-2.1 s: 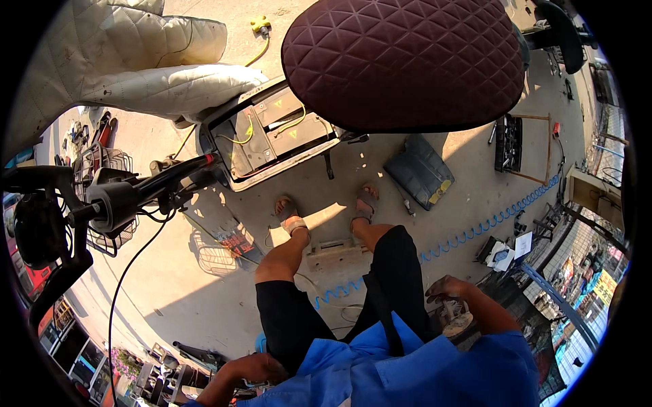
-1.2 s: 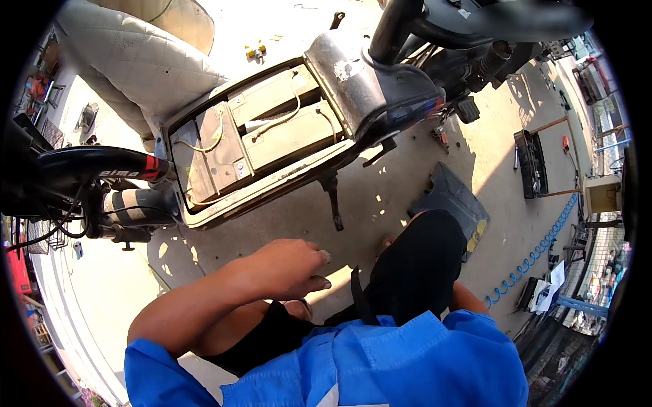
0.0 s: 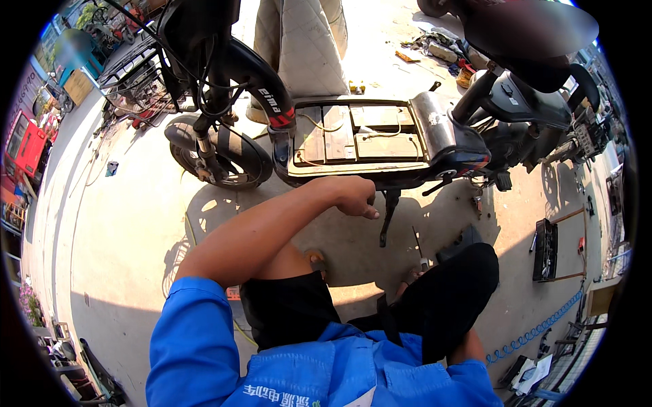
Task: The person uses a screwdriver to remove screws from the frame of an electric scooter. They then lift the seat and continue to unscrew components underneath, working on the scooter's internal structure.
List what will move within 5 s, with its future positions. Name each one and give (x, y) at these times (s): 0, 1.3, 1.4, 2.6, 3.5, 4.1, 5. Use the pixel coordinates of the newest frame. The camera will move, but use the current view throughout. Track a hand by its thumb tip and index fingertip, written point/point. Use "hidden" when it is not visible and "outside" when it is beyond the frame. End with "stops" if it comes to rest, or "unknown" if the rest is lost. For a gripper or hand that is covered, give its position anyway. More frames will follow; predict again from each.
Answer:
long screwdriver with grey and black handle: (421, 254) (452, 151) (440, 136) (302, 99) (292, 98) (287, 94) (281, 103)
left hand: (373, 218)/(363, 208) (373, 191)/(365, 186) (362, 165)/(352, 164) (297, 129)/(296, 127) (296, 128)/(293, 131) (298, 120)/(296, 118) (299, 111)/(298, 108)
right hand: (445, 311)/(448, 307) (471, 145)/(484, 133) (447, 109)/(455, 98) (282, 72)/(292, 65) (270, 82)/(291, 69) (268, 59)/(273, 71) (259, 63)/(264, 77)

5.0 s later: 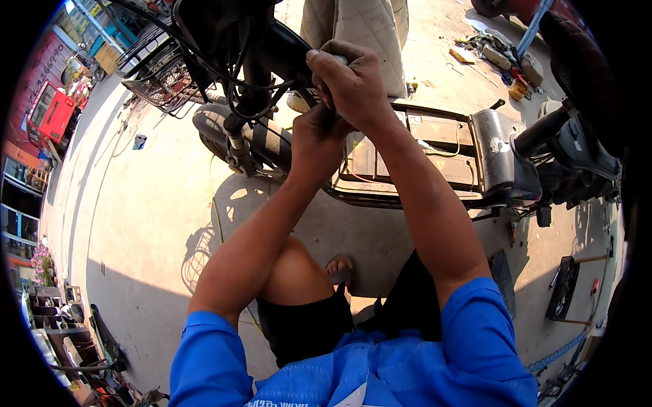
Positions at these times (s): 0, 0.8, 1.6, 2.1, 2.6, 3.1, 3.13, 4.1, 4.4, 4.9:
long screwdriver with grey and black handle: (329, 97) (333, 98) (338, 97) (341, 96) (337, 96) (346, 98) stops
left hand: (353, 117)/(352, 112) (351, 114)/(343, 108) (348, 115)/(341, 104) (358, 115)/(344, 105) (355, 118)/(344, 105) (352, 124)/(346, 111) (351, 125)/(346, 113) (350, 138)/(343, 132) (349, 141)/(343, 135) (350, 145)/(342, 140)
right hand: (310, 55)/(314, 73) (327, 63)/(324, 53) (331, 72)/(327, 51) (334, 69)/(327, 49) (334, 71)/(330, 49) (338, 68)/(336, 49) (337, 69)/(335, 49) (335, 73)/(333, 42) (336, 72)/(338, 40) (331, 74)/(332, 47)

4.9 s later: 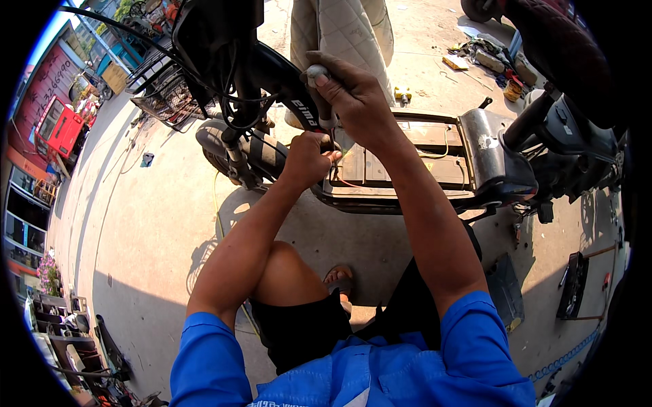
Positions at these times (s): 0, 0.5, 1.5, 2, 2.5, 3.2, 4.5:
long screwdriver with grey and black handle: (325, 110) (330, 110) (347, 148) (393, 192) (381, 185) hidden (414, 207)
left hand: (340, 153)/(332, 150) (333, 169)/(330, 159) (330, 161)/(326, 155) (317, 165)/(313, 160) (316, 182)/(314, 175) (316, 210)/(314, 200) (295, 229)/(298, 224)
right hand: (308, 84)/(311, 61) (321, 71)/(317, 64) (345, 157)/(349, 142) (328, 169)/(330, 162) (325, 173)/(328, 163) (329, 166)/(328, 157) (330, 168)/(328, 159)

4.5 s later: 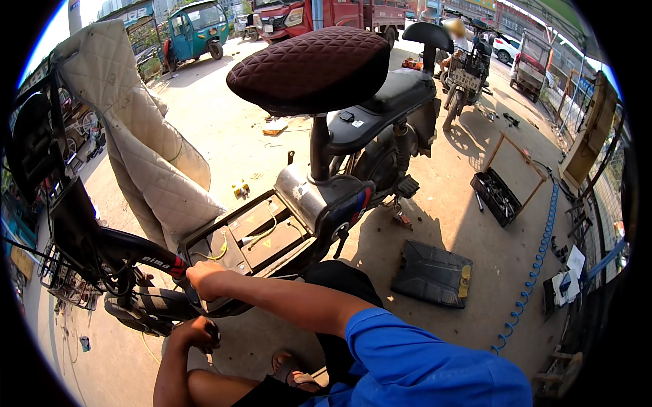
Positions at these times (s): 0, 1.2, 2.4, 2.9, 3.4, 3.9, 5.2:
thin red battery wire: hidden hidden hidden (200, 278) (203, 283) (201, 287) (206, 296)
left hand: (215, 348)/(215, 343) (212, 317)/(212, 315) (207, 277)/(200, 274) (204, 278)/(197, 269) (205, 278)/(199, 274) (194, 275)/(198, 279) (213, 300)/(208, 305)
right hand: (203, 290)/(199, 284) (201, 290)/(195, 282) (203, 281)/(200, 270) (209, 273)/(208, 264) (219, 282)/(217, 274) (217, 287)/(217, 279) (233, 301)/(222, 288)

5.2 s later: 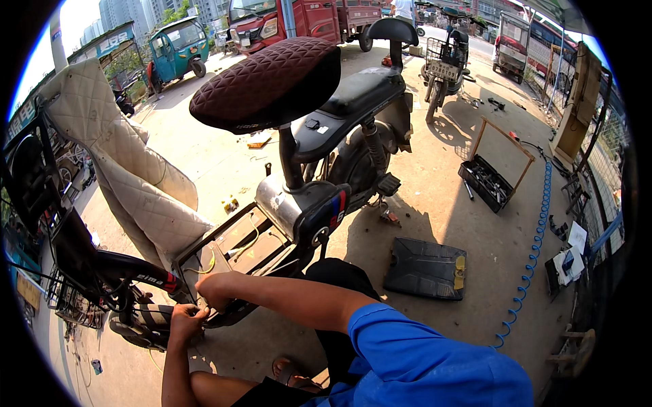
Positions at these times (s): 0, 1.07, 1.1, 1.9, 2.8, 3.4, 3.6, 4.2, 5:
left hand: (208, 311)/(204, 316) (220, 323)/(217, 325) (220, 322)/(218, 324) (229, 325)/(228, 329) (228, 324)/(228, 321) (229, 316)/(229, 317) (230, 313)/(229, 313) (226, 314)/(225, 310) (234, 313)/(223, 308)

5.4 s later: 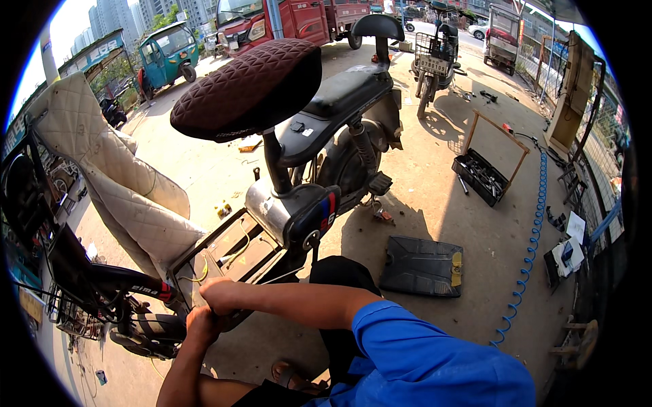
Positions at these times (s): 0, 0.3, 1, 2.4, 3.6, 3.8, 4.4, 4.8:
long screwdriver with grey and black handle: (273, 281) (275, 279) (277, 279) (285, 277) hidden hidden hidden (225, 295)
left hand: (225, 318)/(219, 316) (224, 317)/(220, 315) (221, 322)/(220, 313) (218, 317)/(213, 315) (204, 308)/(201, 309) (204, 308)/(200, 308) (202, 307)/(201, 307) (199, 299)/(200, 307)
right hand: (221, 309)/(213, 300) (223, 311)/(215, 300) (222, 311)/(214, 299) (218, 305)/(214, 296) (202, 294)/(204, 287) (199, 293)/(200, 284) (195, 296)/(195, 282) (181, 289)/(190, 280)

